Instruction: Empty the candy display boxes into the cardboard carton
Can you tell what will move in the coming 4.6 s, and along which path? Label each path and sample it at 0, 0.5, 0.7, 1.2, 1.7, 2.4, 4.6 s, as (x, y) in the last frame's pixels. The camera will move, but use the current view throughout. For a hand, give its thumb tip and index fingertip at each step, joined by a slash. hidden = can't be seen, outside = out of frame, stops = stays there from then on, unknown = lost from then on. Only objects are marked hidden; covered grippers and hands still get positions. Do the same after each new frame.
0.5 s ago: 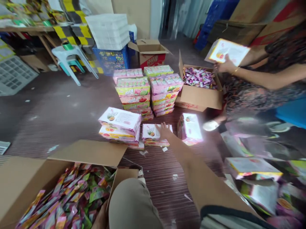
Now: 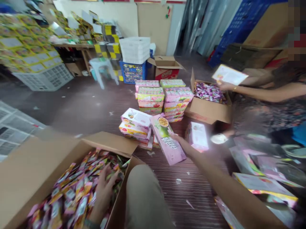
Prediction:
pink passion fruit candy display box: (168, 139) (63, 200) (60, 203) (30, 222) (44, 207) (27, 209) (103, 128)
left hand: (117, 167)/(110, 159) (43, 203)/(62, 183) (27, 209)/(50, 196) outside/(15, 215) (14, 210)/(39, 190) outside/(9, 215) (80, 204)/(71, 202)
right hand: (167, 136)/(163, 137) (79, 157)/(76, 168) (67, 168)/(62, 177) (61, 171)/(75, 173) (65, 166)/(76, 169) (66, 180)/(73, 166) (120, 124)/(122, 119)

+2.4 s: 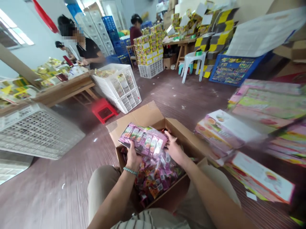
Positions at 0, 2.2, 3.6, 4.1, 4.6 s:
pink passion fruit candy display box: (143, 139) (196, 116) hidden hidden hidden
orange grapefruit candy display box: (261, 177) (261, 177) (261, 177) (286, 198) (168, 144)
left hand: (134, 139)/(136, 136) (151, 157)/(146, 151) unknown
right hand: (166, 139)/(165, 132) (224, 121)/(222, 116) (250, 181)/(253, 158) (289, 187)/(282, 176) (185, 124)/(176, 131)

